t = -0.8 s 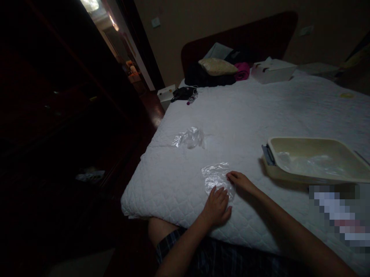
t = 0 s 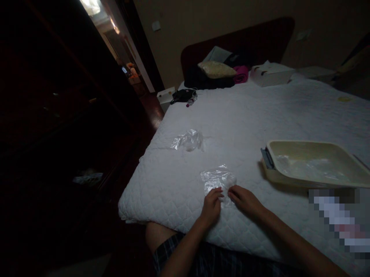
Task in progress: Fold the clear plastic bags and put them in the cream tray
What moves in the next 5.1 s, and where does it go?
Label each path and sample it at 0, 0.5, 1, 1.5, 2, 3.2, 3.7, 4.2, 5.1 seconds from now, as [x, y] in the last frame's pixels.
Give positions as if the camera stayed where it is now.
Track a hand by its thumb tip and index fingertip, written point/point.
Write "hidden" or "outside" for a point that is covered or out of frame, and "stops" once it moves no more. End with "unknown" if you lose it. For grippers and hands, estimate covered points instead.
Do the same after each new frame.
clear plastic bag: [218, 182] [217, 187] [219, 187] [220, 192] [220, 193] [218, 191] [218, 197] [221, 198] [226, 199]
left hand: [217, 201]/[225, 197] [197, 187]/[199, 183] [205, 183]/[204, 182] [206, 182]/[205, 182] [202, 186]/[206, 183] [207, 193]/[202, 189] [201, 198]/[204, 196] [201, 199]/[206, 197] [223, 233]/[226, 215]
right hand: [230, 193]/[230, 196] [229, 184]/[233, 189] [230, 176]/[232, 176] [230, 176]/[231, 176] [234, 179]/[232, 179] [228, 186]/[231, 186] [236, 193]/[231, 187] [214, 216]/[209, 198] [234, 214]/[226, 206]

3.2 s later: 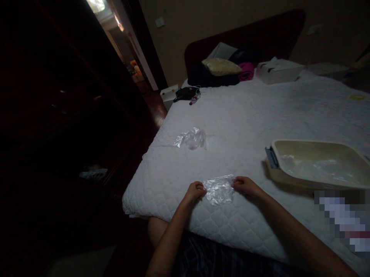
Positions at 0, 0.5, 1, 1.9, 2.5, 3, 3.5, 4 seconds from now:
clear plastic bag: [220, 189] [220, 195] [223, 196] [228, 197] [231, 209] [231, 201] [228, 193] [229, 197]
left hand: [209, 191]/[204, 187] [203, 195]/[206, 194] [203, 197]/[208, 195] [225, 231]/[227, 213] [225, 212]/[228, 208] [226, 207]/[229, 203] [226, 196]/[223, 187] [223, 202]/[228, 193]
right hand: [231, 185]/[234, 184] [238, 191]/[233, 186] [215, 213]/[211, 195] [236, 212]/[228, 204] [242, 216]/[235, 206] [238, 208]/[235, 204] [237, 205]/[232, 198] [235, 208]/[231, 198]

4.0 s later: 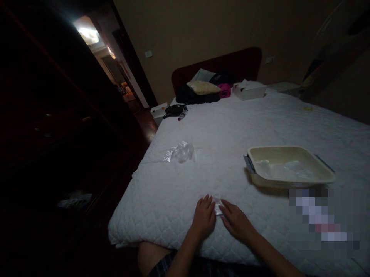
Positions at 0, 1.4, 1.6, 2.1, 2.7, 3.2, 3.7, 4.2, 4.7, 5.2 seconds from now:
clear plastic bag: [218, 206] [299, 159] [293, 164] hidden hidden hidden hidden hidden hidden hidden
clear plastic bag: hidden hidden hidden hidden hidden [187, 153] [204, 193] [208, 203] [223, 204] [221, 205]
left hand: [213, 213]/[216, 203] [225, 196]/[227, 191] [225, 196]/[227, 191] [225, 196]/[227, 192] [203, 183]/[204, 180] [194, 158]/[195, 158] [196, 183]/[197, 191] [198, 189]/[200, 200] [208, 200]/[203, 202] [208, 215]/[201, 201]
right hand: [224, 217]/[219, 207] [302, 162]/[296, 157] [299, 162]/[292, 161] unknown

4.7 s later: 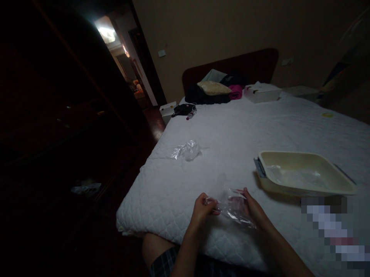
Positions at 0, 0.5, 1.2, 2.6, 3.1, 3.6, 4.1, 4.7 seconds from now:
clear plastic bag: [231, 205] [229, 205] [221, 203] [224, 203] [224, 192] [227, 198] [229, 197] [231, 197]
left hand: [217, 199]/[211, 201] [215, 213]/[208, 199] [200, 197]/[201, 192] [214, 197]/[214, 186] [214, 196]/[211, 183] [214, 197]/[211, 184] [215, 199]/[211, 184] [214, 200]/[212, 185]
right hand: [242, 188]/[232, 192] [238, 196]/[237, 194] [229, 219]/[221, 213] [227, 197]/[224, 184] [233, 212]/[229, 204] [241, 212]/[239, 205] [251, 207]/[252, 199] [247, 215]/[243, 209]

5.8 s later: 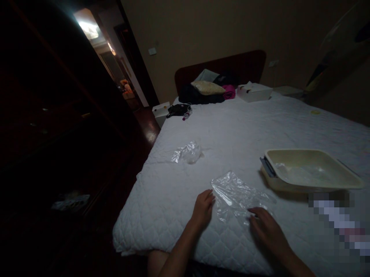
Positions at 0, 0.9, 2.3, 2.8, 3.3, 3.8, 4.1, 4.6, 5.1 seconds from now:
left hand: [213, 202]/[216, 196] [219, 208]/[223, 200] [232, 215]/[234, 209] [235, 217]/[238, 210] [240, 223]/[243, 213] [243, 225]/[244, 218] [242, 224]/[244, 218] [239, 223]/[242, 220] [245, 225]/[247, 218]
right hand: [254, 219]/[249, 211] [232, 201]/[232, 195] [243, 202]/[239, 198] [240, 203]/[236, 193] [263, 220]/[254, 219] [254, 216]/[249, 213] [246, 206]/[244, 201] [257, 206]/[252, 203] [266, 222]/[257, 218]

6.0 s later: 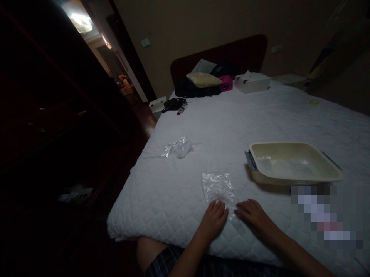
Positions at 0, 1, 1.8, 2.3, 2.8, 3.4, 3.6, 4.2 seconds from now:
left hand: [225, 217]/[228, 211] [225, 218]/[229, 210] [231, 219]/[230, 206] [227, 216]/[228, 206] [199, 185]/[201, 183] [205, 178]/[203, 177] [204, 179]/[202, 178] unknown
right hand: [245, 216]/[235, 212] [234, 198]/[231, 195] [239, 199]/[234, 194] [232, 198]/[227, 197] [238, 182]/[236, 180] [230, 178]/[229, 177] stops

